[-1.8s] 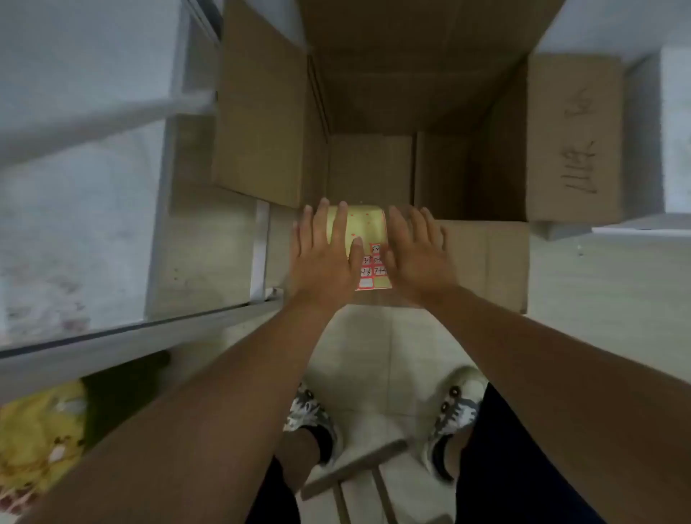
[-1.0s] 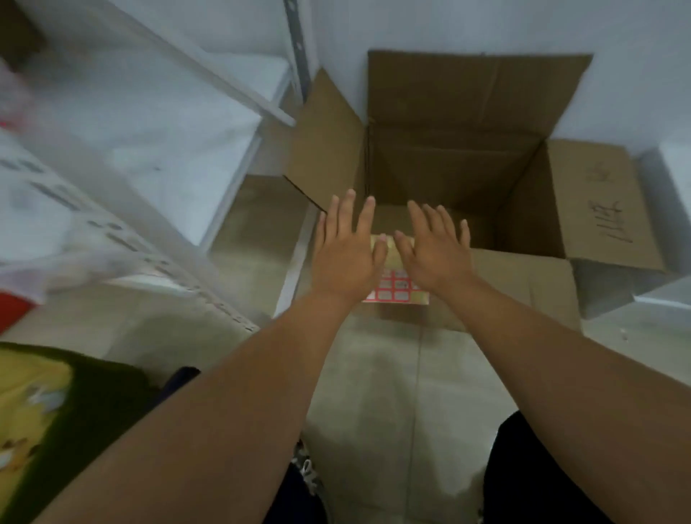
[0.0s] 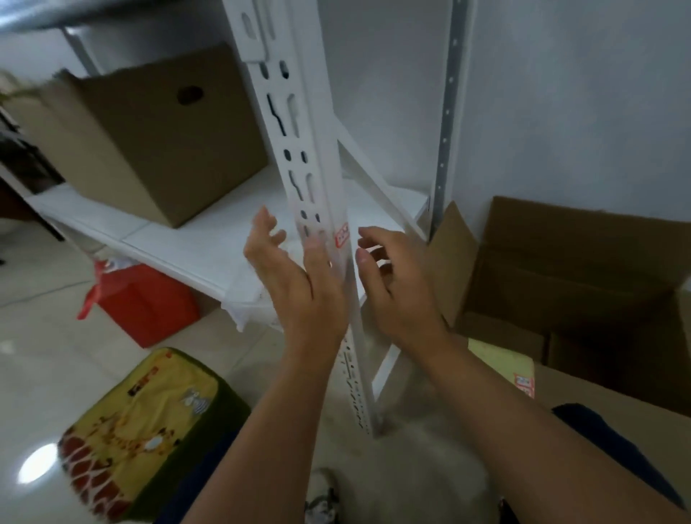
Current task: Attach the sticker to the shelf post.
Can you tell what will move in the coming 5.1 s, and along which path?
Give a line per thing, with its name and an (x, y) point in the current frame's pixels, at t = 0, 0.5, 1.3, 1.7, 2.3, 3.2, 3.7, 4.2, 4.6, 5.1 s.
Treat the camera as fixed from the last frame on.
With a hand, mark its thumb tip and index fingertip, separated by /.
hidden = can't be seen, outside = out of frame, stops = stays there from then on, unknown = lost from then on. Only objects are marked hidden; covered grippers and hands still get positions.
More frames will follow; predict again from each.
left hand: (309, 234)/(274, 207) (292, 220)/(341, 228) (293, 219)/(342, 222) (298, 220)/(338, 233) (295, 219)/(333, 233) (297, 222)/(334, 231) (299, 220)/(330, 231) (300, 222)/(332, 234) (297, 225)/(331, 233) (297, 218)/(331, 230)
right hand: (358, 249)/(358, 229) (345, 253)/(345, 230) (338, 242)/(342, 239) (339, 241)/(342, 240) (342, 241)/(344, 232) (342, 240)/(345, 231) (339, 242)/(343, 243) (338, 238)/(342, 242) (341, 245)/(346, 248) (338, 239)/(343, 241)

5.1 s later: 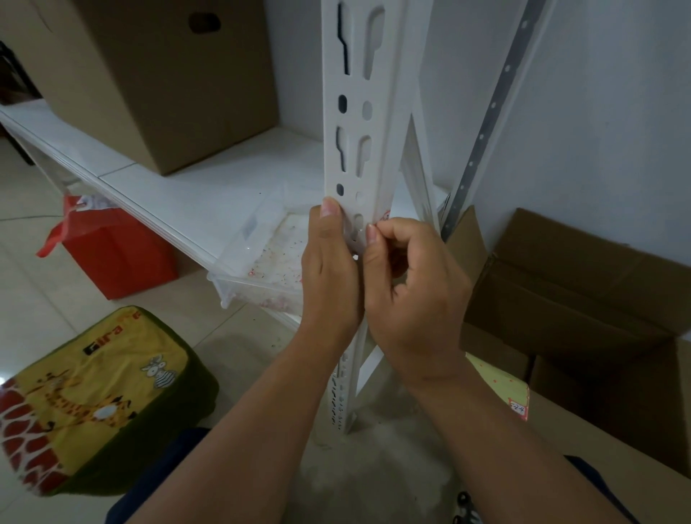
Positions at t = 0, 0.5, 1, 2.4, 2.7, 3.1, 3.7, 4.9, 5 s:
left hand: (332, 193)/(360, 215) (323, 206)/(379, 212) (321, 204)/(382, 206) (322, 201)/(375, 214) (321, 199)/(375, 204) (348, 234)/(334, 219) (395, 248)/(393, 245) (323, 215)/(337, 247) (303, 207)/(313, 251)
right hand: (376, 229)/(380, 232) (380, 227)/(378, 235) (378, 231)/(383, 227) (371, 230)/(372, 236) (376, 242)/(370, 247) (424, 247)/(400, 251) (452, 242)/(411, 252) (430, 240)/(399, 256) (425, 243)/(398, 257)

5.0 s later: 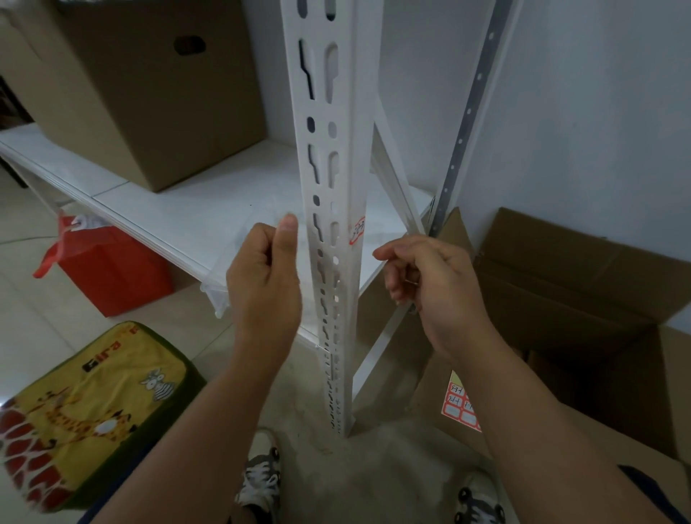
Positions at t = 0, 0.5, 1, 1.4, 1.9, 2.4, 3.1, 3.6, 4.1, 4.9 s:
left hand: (285, 217)/(296, 258) (288, 241)/(289, 269) (294, 228)/(289, 211) (303, 217)/(347, 231) (313, 218)/(335, 215) (363, 249)/(359, 235) (354, 233)/(296, 193) (354, 237)/(307, 184) (351, 234)/(301, 193) (336, 242)/(323, 199)
right hand: (401, 246)/(375, 260) (394, 248)/(370, 260) (383, 255)/(375, 278) (358, 246)/(355, 261) (352, 247)/(343, 261) (375, 239)/(374, 253) (380, 234)/(361, 237) (381, 239)/(353, 240) (381, 237)/(352, 246) (349, 241)/(352, 252)

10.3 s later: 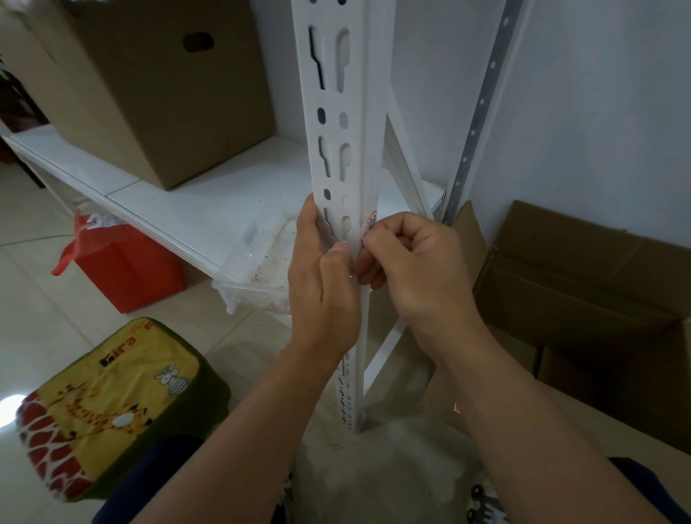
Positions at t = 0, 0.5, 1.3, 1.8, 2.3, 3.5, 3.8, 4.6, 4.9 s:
tiny red and white sticker scrap: (364, 233) (372, 245) hidden hidden hidden hidden hidden hidden hidden
right hand: (366, 234)/(358, 248) (373, 246)/(366, 250) (376, 262)/(385, 262) (368, 243)/(364, 270) (367, 236)/(362, 255) stops

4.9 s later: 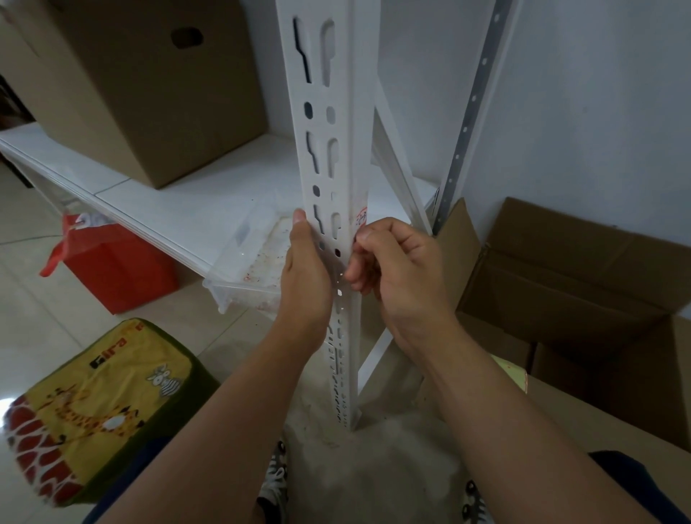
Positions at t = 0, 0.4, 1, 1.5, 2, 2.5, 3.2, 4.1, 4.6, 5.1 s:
left hand: (298, 213)/(353, 229) (296, 214)/(354, 238) (296, 214)/(349, 233) (290, 218)/(337, 222) (311, 228)/(319, 220) (364, 248)/(365, 230) (275, 203)/(278, 245) (282, 192)/(327, 199) (315, 191)/(346, 235) (312, 191)/(344, 231)
right hand: (361, 237)/(353, 258) (359, 236)/(353, 257) (366, 239)/(359, 247) (358, 242)/(356, 242) (376, 243)/(367, 249) (372, 245)/(362, 258) (374, 234)/(362, 254) (362, 225)/(352, 247) stops

